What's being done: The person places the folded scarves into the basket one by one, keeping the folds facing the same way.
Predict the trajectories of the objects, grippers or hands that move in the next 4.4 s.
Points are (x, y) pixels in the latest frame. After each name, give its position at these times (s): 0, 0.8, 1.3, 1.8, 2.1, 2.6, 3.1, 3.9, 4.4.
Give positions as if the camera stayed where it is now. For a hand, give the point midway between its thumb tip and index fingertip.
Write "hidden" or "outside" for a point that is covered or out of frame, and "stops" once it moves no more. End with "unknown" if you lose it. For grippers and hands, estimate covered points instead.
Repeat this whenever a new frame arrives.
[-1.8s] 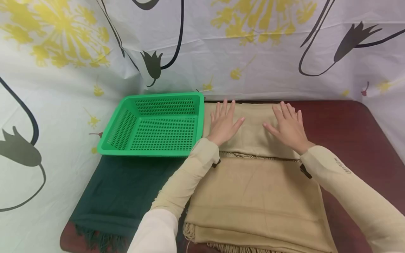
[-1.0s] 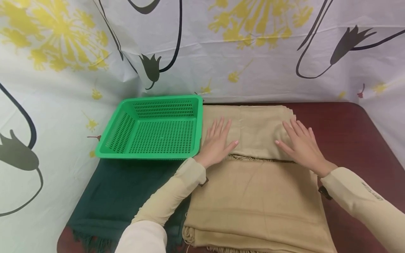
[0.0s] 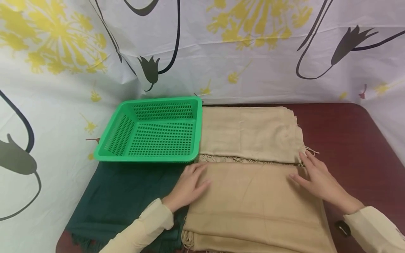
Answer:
left hand: (213, 172) (202, 182) (205, 184) (206, 186) (208, 188) (212, 191) (211, 185) stops
right hand: (299, 163) (308, 178) (314, 182) (309, 193) (309, 200) (314, 204) (309, 201) (312, 197) (313, 188)

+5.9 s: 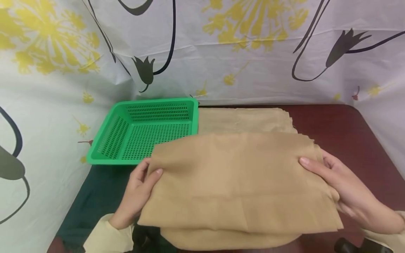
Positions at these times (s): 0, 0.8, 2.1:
tan fringed scarf: (239, 188) (181, 157) (144, 130)
left hand: (166, 165) (125, 131) (91, 101)
right hand: (304, 159) (240, 141) (202, 118)

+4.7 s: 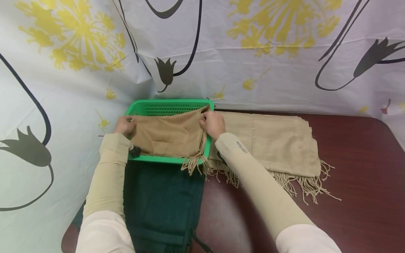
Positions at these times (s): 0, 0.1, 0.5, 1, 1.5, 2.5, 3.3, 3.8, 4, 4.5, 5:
left hand: (138, 120) (138, 120) (138, 123) (140, 120) (136, 118) (133, 127) (108, 159) (95, 167) (98, 167) (112, 172) (110, 173)
right hand: (207, 121) (207, 122) (205, 123) (205, 126) (203, 126) (211, 143) (214, 183) (207, 192) (207, 193) (205, 195) (205, 189)

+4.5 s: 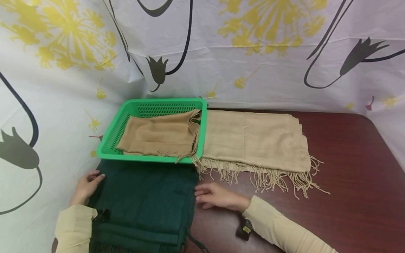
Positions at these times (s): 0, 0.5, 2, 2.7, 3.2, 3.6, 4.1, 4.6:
dark green fringed scarf: (142, 204) (142, 204) (144, 204) (142, 205) (146, 207) (157, 210) (176, 215) (196, 215)
left hand: (104, 173) (102, 175) (106, 183) (107, 182) (109, 184) (117, 191) (137, 197) (156, 197)
right hand: (199, 194) (199, 187) (189, 202) (192, 199) (200, 202) (214, 205) (238, 210) (258, 214)

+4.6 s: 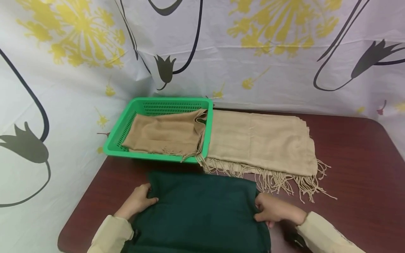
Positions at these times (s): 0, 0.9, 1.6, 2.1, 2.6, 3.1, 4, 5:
dark green fringed scarf: (202, 216) (223, 219) (222, 219) (221, 219) (220, 219) (221, 218) (224, 212) (224, 194)
left hand: (160, 195) (178, 196) (182, 201) (182, 203) (176, 196) (175, 195) (173, 194) (161, 180)
right hand: (262, 216) (284, 221) (276, 213) (270, 218) (270, 212) (274, 208) (282, 201) (292, 185)

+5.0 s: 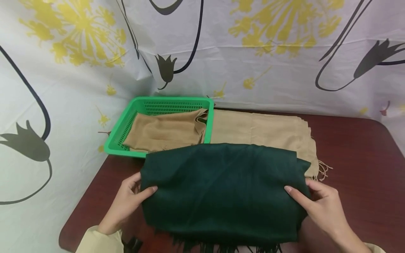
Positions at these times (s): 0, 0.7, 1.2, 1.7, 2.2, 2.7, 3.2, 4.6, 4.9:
dark green fringed scarf: (223, 194) (214, 173) (202, 157) (187, 146) (175, 141) (169, 137) (163, 131) (164, 128) (166, 129)
left hand: (161, 180) (148, 162) (138, 145) (128, 134) (120, 125) (116, 117) (110, 110) (119, 104) (122, 107)
right hand: (292, 186) (290, 166) (274, 148) (252, 133) (243, 131) (239, 124) (232, 117) (220, 113) (218, 113)

